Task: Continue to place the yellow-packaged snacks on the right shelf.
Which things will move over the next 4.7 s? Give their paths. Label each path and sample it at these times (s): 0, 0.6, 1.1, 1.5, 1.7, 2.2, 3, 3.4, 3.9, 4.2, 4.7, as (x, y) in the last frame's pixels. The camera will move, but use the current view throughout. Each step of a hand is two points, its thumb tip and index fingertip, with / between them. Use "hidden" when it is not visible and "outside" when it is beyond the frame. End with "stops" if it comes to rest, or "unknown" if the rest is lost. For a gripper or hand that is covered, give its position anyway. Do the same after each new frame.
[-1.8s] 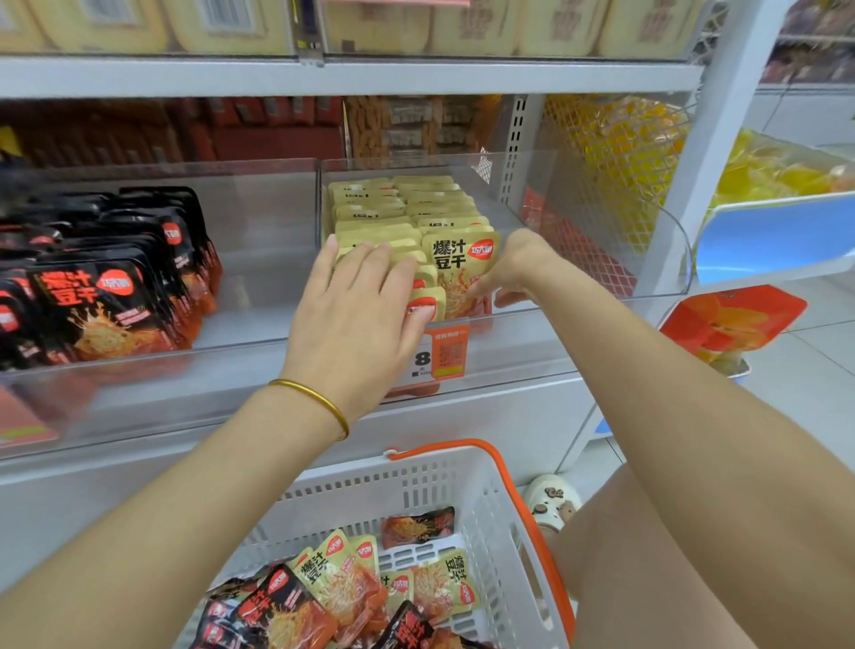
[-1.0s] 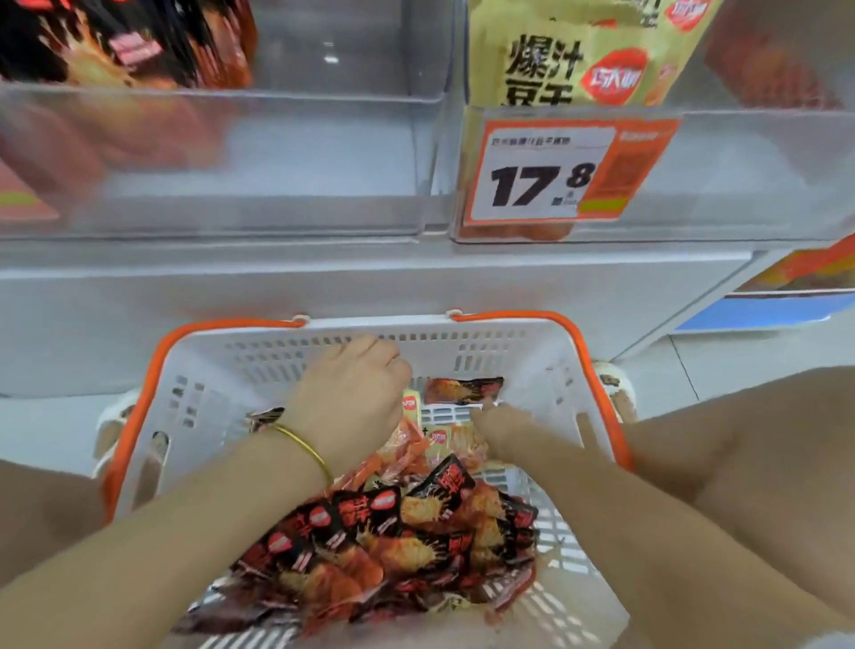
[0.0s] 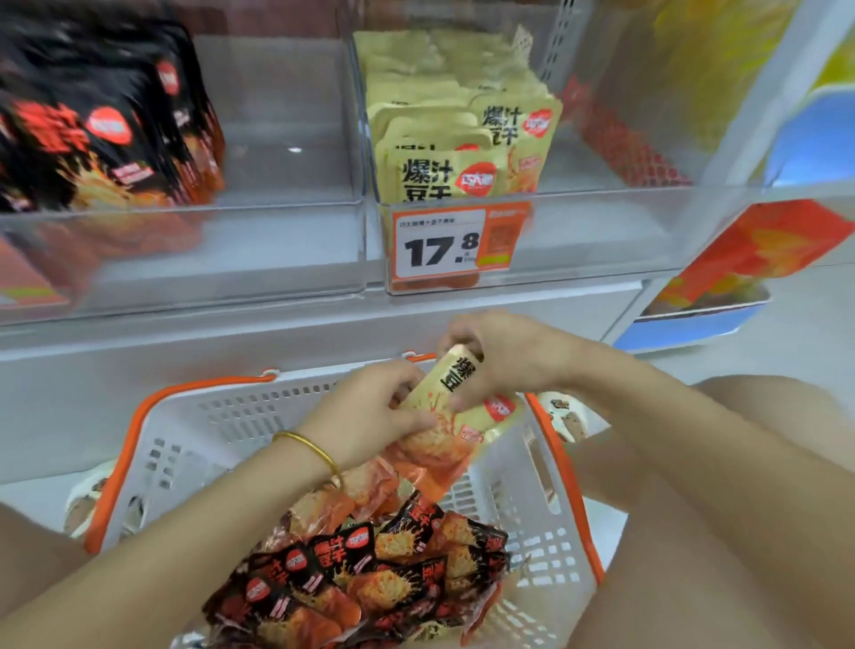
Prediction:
yellow snack packet: (448, 422) (576, 92) (511, 159) (519, 142) (519, 142) (519, 142) (519, 142) hidden hidden hidden hidden
yellow snack packet: (371, 482) (371, 482) (371, 482) (371, 482) (371, 482) (359, 446) (636, 92) (530, 142) (525, 153) stops
yellow snack packet: (389, 455) (389, 455) (389, 455) (389, 455) (389, 455) (389, 455) (389, 455) (389, 455) (389, 455) (389, 455) (363, 456)
left hand: (436, 417)/(427, 403) (493, 163)/(469, 116) (487, 180)/(462, 147) (370, 351)/(377, 341) (336, 402)/(337, 400) (329, 419)/(324, 401) (483, 150)/(472, 78) (513, 172)/(466, 117) (445, 224)/(448, 187) (339, 402)/(338, 397) (326, 409)/(324, 390)
right hand: (445, 404)/(443, 367) (588, 111)/(600, 72) (513, 176)/(543, 158) (463, 319)/(477, 315) (398, 450)/(418, 448) (367, 470)/(380, 447) (609, 116)/(612, 101) (514, 175)/(534, 149) (560, 141)/(601, 92) (406, 396)/(409, 393) (368, 480)/(383, 469)

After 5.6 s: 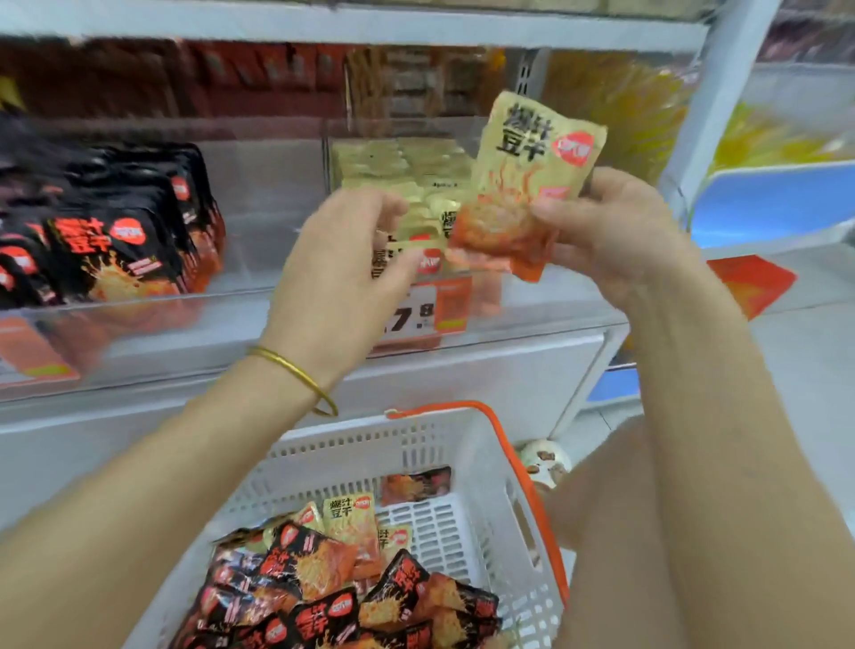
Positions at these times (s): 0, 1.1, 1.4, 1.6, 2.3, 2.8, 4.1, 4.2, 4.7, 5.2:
yellow snack packet: (524, 185) (479, 250) (479, 250) (479, 250) (479, 250) (479, 250) hidden hidden hidden hidden
yellow snack packet: (351, 529) (351, 529) (351, 529) (354, 516) (343, 486) (545, 159) (479, 248) stops
yellow snack packet: hidden hidden hidden hidden hidden (372, 513) (372, 513) (372, 513) (372, 513) (358, 502)
left hand: (421, 243)/(408, 201) (316, 432)/(326, 419) (304, 458)/(306, 439) (294, 459)/(296, 441) (345, 461)/(329, 433) (444, 245)/(425, 186) (407, 305)/(411, 264) (377, 351)/(386, 321) (330, 427)/(332, 413) (329, 457)/(328, 443)
right hand: (523, 214)/(532, 192) (377, 429)/(387, 422) (347, 535)/(367, 522) (354, 538)/(376, 519) (360, 474)/(370, 458) (547, 176)/(551, 149) (490, 239)/(536, 195) (489, 231)/(527, 197) (405, 509)/(411, 481) (398, 522)/(406, 513)

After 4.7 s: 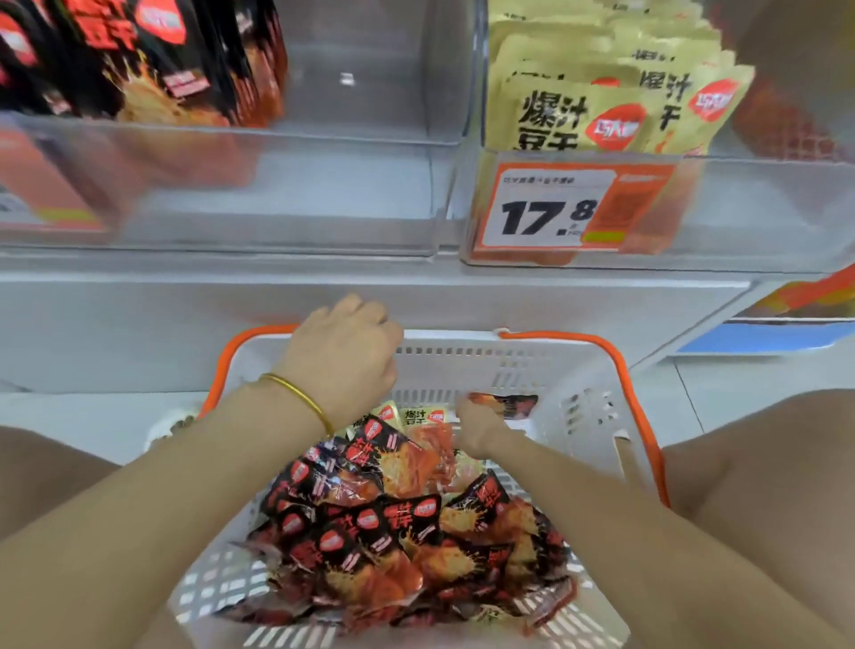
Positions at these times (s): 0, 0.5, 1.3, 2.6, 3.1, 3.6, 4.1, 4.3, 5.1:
yellow snack packet: (427, 435) (418, 427) (563, 391) (676, 146) (676, 146) (676, 146) (676, 146) (676, 146) hidden
yellow snack packet: hidden hidden (442, 468) (442, 468) (419, 426) (403, 396) (736, 190) outside (696, 156)
left hand: (400, 345)/(400, 327) (393, 375)/(390, 358) (499, 341)/(506, 300) (414, 353)/(424, 326) (359, 363)/(365, 341) (370, 374)/(365, 329) (630, 187)/(645, 101) (653, 104)/(666, 4) (497, 330)/(513, 309)
right hand: (455, 433)/(462, 405) (443, 441)/(454, 437) (534, 372)/(514, 333) (527, 321)/(551, 323) (388, 420)/(398, 432) (422, 380)/(427, 379) (701, 186)/(774, 74) outside (589, 300)/(563, 290)

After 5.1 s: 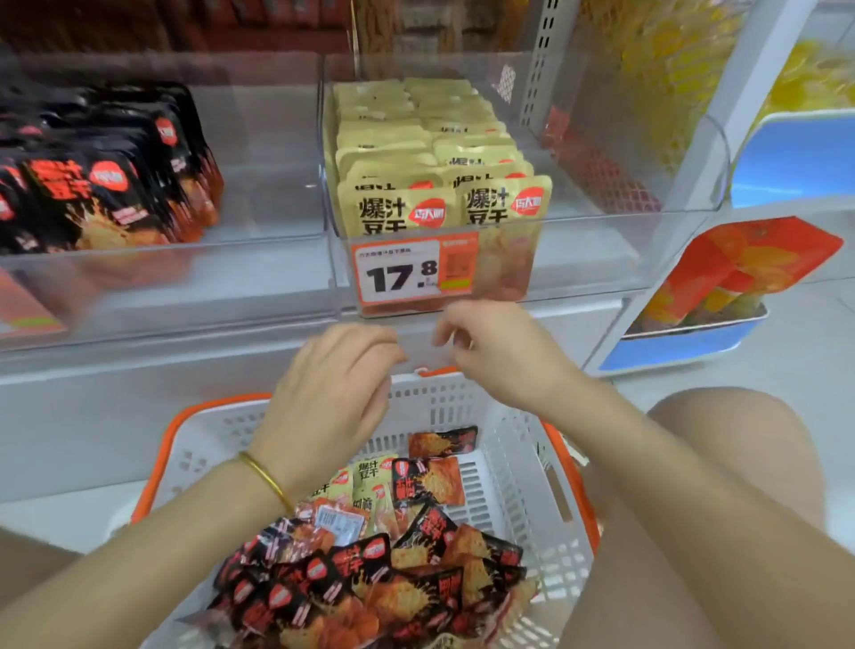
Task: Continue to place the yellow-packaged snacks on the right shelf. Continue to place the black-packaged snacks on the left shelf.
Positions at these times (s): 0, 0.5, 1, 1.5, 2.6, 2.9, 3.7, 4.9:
black snack packet: (427, 482) (404, 481) (343, 460) (211, 415) (97, 212) (107, 214) stops
black snack packet: (444, 442) (444, 442) (444, 442) (444, 442) (444, 442) (444, 442) (395, 470) (187, 273)
left hand: (382, 366)/(397, 349) (342, 430)/(353, 422) (342, 446)/(349, 432) (242, 369)/(240, 365) (33, 278)/(49, 269) (77, 325)/(98, 316) (261, 437)/(268, 436) (99, 296)/(72, 224)
right hand: (458, 334)/(438, 329) (434, 505)/(408, 465) (436, 477)/(413, 461) (249, 406)/(243, 383) (131, 225)/(145, 209) (189, 321)/(189, 307) (404, 465)/(386, 460) (140, 207)/(183, 184)

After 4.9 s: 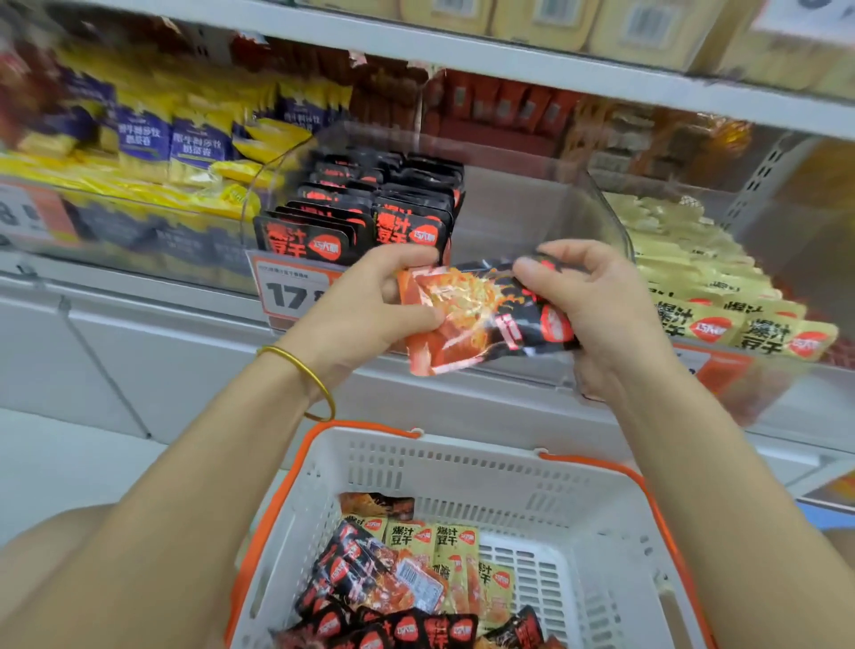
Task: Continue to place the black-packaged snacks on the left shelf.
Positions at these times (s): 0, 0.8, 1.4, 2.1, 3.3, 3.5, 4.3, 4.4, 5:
black snack packet: (484, 314) (408, 250) (406, 269) (406, 269) (406, 269) hidden hidden hidden hidden
black snack packet: (377, 506) (377, 506) (377, 506) (375, 514) (448, 199) (416, 256) (408, 266) stops
black snack packet: (367, 555) (367, 555) (367, 555) (367, 555) (367, 555) (367, 555) (367, 555) (367, 555) (396, 521)
left hand: (438, 317)/(438, 258) (385, 266)/(371, 269) (445, 392)/(433, 398) (390, 429)/(388, 417) (374, 276)/(367, 237) (364, 307)/(361, 271) (386, 424)/(386, 404) (385, 434)/(381, 410) (385, 444)/(381, 423)
right hand: (506, 261)/(531, 250) (411, 257)/(445, 226) (469, 433)/(481, 433) (425, 534)/(408, 526) (458, 209)/(474, 177) (421, 253)/(444, 237) (429, 454)/(434, 457) (409, 511)/(412, 511) (413, 503)/(418, 509)

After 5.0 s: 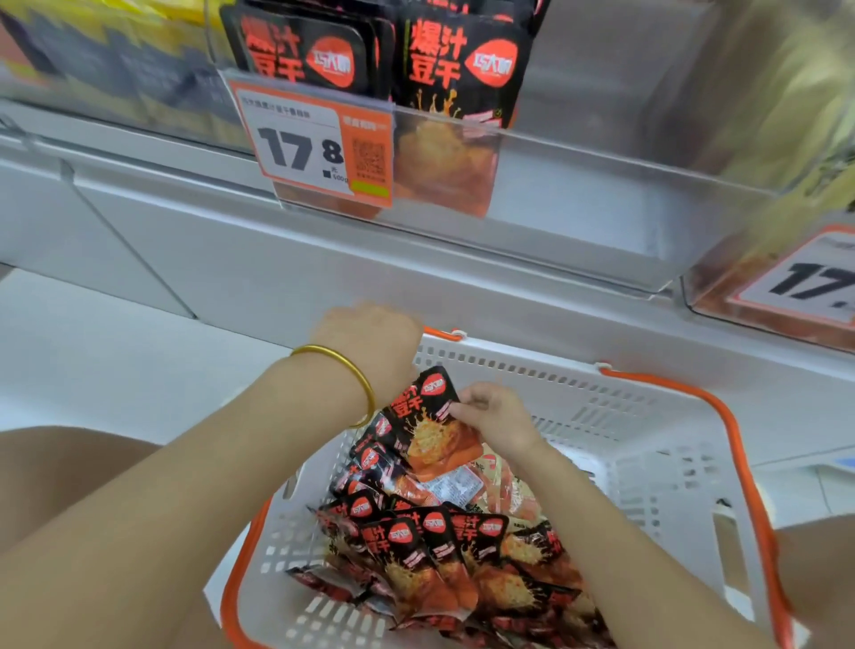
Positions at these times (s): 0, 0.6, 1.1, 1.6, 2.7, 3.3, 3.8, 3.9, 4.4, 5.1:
black snack packet: (430, 424) (484, 140) (458, 100) (452, 114) (452, 114) (452, 114) hidden hidden hidden hidden
black snack packet: (387, 471) (387, 471) (387, 471) (387, 471) (450, 398) outside (454, 127) stops
black snack packet with barcode label: (456, 487) (456, 487) (456, 487) (456, 487) (456, 487) (456, 487) (456, 487) (456, 487) (456, 487) (471, 402)
left hand: (418, 349)/(415, 324) (384, 40)/outside (375, 171)/(367, 104) (380, 228)/(397, 183) (429, 349)/(415, 317) (393, 113)/(375, 51) (388, 146)/(386, 100) (379, 153)/(382, 104) (444, 369)/(447, 336) (449, 371)/(448, 381)
right hand: (450, 408)/(455, 416) (503, 131)/outside (490, 71)/(514, 8) (506, 79)/(566, 34) (472, 401)/(490, 389) outside (464, 120)/(516, 130) (482, 98)/(530, 122) (475, 460)/(482, 449) (509, 409)/(509, 413)

